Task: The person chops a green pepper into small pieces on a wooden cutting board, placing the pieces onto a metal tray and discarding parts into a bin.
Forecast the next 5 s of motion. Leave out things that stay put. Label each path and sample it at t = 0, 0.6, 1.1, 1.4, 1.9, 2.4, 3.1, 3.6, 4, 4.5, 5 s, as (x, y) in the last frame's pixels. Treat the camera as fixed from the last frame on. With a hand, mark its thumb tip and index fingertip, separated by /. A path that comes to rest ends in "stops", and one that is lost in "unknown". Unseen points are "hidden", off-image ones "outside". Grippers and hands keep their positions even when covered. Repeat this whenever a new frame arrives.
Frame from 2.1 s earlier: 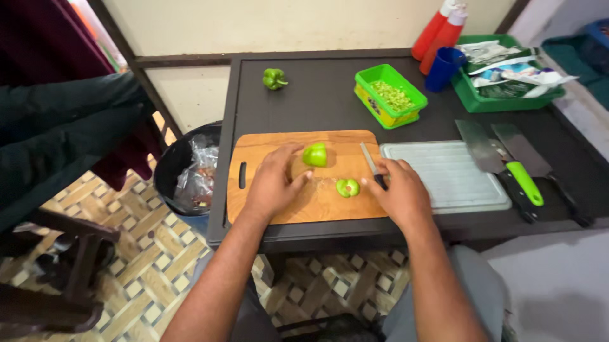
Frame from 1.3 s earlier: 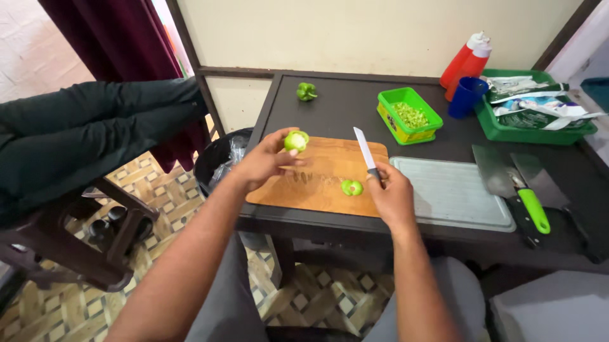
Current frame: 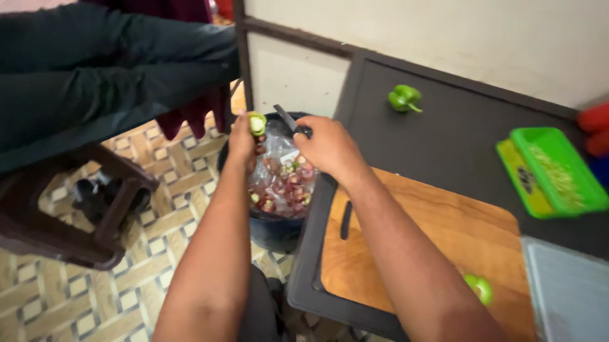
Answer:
small black-handled knife: (290, 122) (283, 126) (285, 126) (287, 127) (287, 130) (288, 131) (284, 134) (283, 129) (283, 130) (285, 131) (288, 137)
cut green pepper: (256, 123) (267, 118) (270, 120) (271, 120) (274, 121) (275, 121) (272, 118) (272, 123) (279, 123) stops
left hand: (241, 110)/(257, 116) (251, 107)/(267, 105) (257, 109)/(270, 108) (258, 108)/(273, 107) (260, 107)/(275, 106) (261, 107)/(278, 107) (256, 105)/(272, 104) (258, 111)/(274, 110) (265, 109)/(281, 110) (270, 109)/(284, 111) (274, 111)/(285, 117)
right hand: (298, 138)/(296, 131) (290, 143)/(291, 130) (293, 141)/(292, 129) (293, 140)/(291, 132) (293, 139)/(290, 139) (292, 138)/(292, 137) (292, 139)/(292, 147) (290, 140)/(286, 131) (292, 141)/(287, 135) (293, 142)/(294, 141) (296, 150)/(289, 140)

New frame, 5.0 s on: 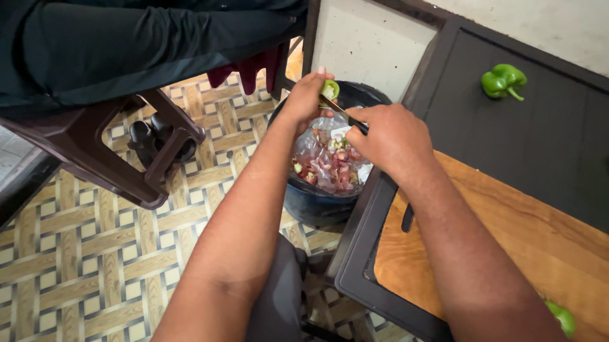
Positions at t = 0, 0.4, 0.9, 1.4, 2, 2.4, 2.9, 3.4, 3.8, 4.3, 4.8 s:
small black-handled knife: (344, 113) (347, 118) (351, 109) (349, 112) (366, 83) (367, 46) (371, 71) (374, 29) (448, 3) outside (565, 271)
cut green pepper: (328, 91) (328, 93) (324, 89) (327, 97) (310, 86) (325, 74) (310, 73) (319, 65) (328, 76) (406, 75) (507, 211)
left hand: (322, 70)/(333, 79) (322, 66)/(332, 89) (319, 86)/(327, 80) (326, 90)/(325, 95) (299, 76)/(308, 74) (330, 83)/(318, 64) (308, 70)/(305, 58) (315, 59)/(313, 45) (335, 74)/(325, 61) (412, 67)/(404, 41) (510, 228)/(520, 189)
right hand: (353, 133)/(344, 117) (348, 135)/(344, 114) (354, 126)/(348, 107) (355, 125)/(353, 111) (368, 109)/(369, 83) (369, 96)/(374, 63) (380, 107)/(370, 78) (373, 90)/(380, 57) (445, 47)/(443, 32) (588, 289)/outside (529, 310)/(556, 306)

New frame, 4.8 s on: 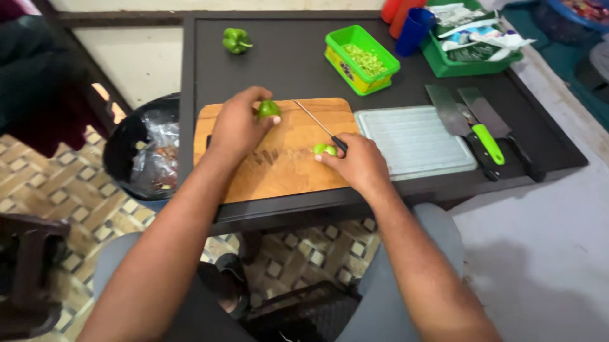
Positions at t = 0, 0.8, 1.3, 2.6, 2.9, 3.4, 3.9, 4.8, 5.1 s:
small black-handled knife: (322, 126) (326, 120) (346, 110) (290, 118) (292, 128) (313, 164) (281, 95) (410, 112) (349, 127)
cut green pepper: (268, 110) (285, 129) (281, 126) (282, 122) (281, 121) (279, 118) (267, 113) (294, 128) (289, 134)
green pepper top slice: (325, 150) (332, 139) (337, 132) stops
green pepper half: hidden hidden hidden hidden hidden hidden (288, 113) (407, 129) (406, 134)
left hand: (277, 119)/(265, 94) (291, 137)/(282, 114) (280, 139)/(286, 109) (286, 134)/(282, 107) (286, 134)/(281, 108) (279, 130)/(277, 104) (263, 118)/(266, 101) (273, 136)/(287, 120) (284, 138)/(289, 122)
right hand: (319, 160)/(336, 150) (328, 147)/(340, 131) (343, 141)/(359, 120) (300, 144)/(304, 126) (301, 149)/(303, 131) (329, 197)/(330, 173) (281, 120)/(298, 111) (399, 144)/(415, 131) (360, 154)/(363, 137)

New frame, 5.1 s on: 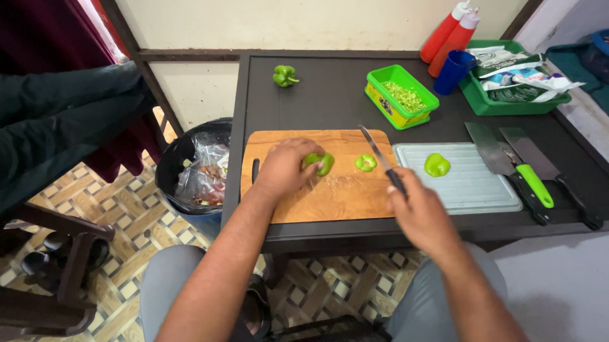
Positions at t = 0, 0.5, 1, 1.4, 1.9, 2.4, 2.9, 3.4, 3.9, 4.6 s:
small black-handled knife: (382, 160) (334, 177) (328, 178) (352, 208) (377, 184) (357, 174) (347, 171) (344, 168) (352, 180) (354, 190)
cut green pepper: (320, 163) (323, 163) (325, 164) (333, 172) (336, 165) stops
left hand: (316, 167)/(320, 152) (320, 168)/(318, 157) (318, 168)/(315, 158) (313, 150)/(317, 147) (338, 167)/(335, 161) (336, 170)/(333, 161) (336, 169)/(336, 159) (335, 169)/(335, 159) (335, 169)/(332, 162) (332, 170)/(332, 164)
right hand: (392, 187)/(395, 170) (341, 202)/(344, 181) (338, 205)/(341, 187) (366, 246)/(368, 221) (383, 206)/(387, 188) (362, 198)/(367, 178) (353, 199)/(356, 177) (350, 193)/(352, 173) (360, 210)/(362, 186) (365, 224)/(366, 199)

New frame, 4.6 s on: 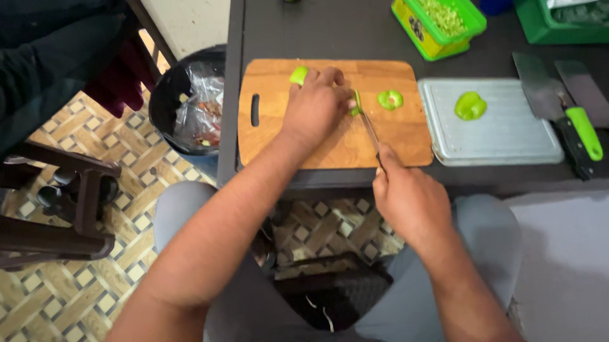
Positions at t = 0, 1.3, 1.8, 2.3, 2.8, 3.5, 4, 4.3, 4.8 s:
small black-handled knife: (371, 133) (372, 130) (362, 126) (362, 126) (364, 138) (360, 121) (368, 138) (370, 123) (352, 104)
right hand: (380, 173)/(384, 144) (379, 168)/(384, 140) (367, 160)/(371, 136) (370, 157)/(372, 128) (373, 173)/(375, 144) (370, 155)/(372, 125) (377, 171)/(378, 143) (381, 160)/(385, 132) (364, 141)/(363, 115)

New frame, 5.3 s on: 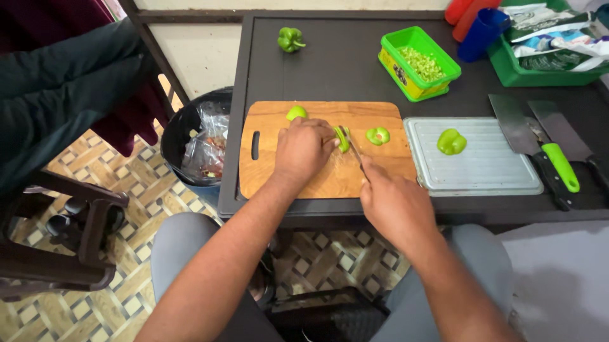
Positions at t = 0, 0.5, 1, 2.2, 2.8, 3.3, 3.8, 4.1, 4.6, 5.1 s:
small black-handled knife: (354, 149) (342, 148) (362, 176) (365, 160) (370, 169) (353, 149) (368, 164) (359, 159) (371, 175) (353, 154)
left hand: (336, 144)/(333, 140) (336, 144)/(334, 138) (333, 147)/(330, 137) (348, 146)/(346, 139) (348, 145)/(343, 133) (344, 147)/(344, 141) (347, 143)/(342, 133) (340, 144)/(343, 138) (345, 145)/(341, 132) (341, 143)/(341, 138)
right hand: (367, 184)/(366, 157) (354, 172)/(353, 149) (380, 214)/(378, 189) (375, 188)/(373, 162) (382, 201)/(381, 171) (362, 179)/(362, 154) (378, 197)/(382, 162) (365, 186)/(366, 158) (381, 206)/(382, 173) (362, 180)/(362, 154)

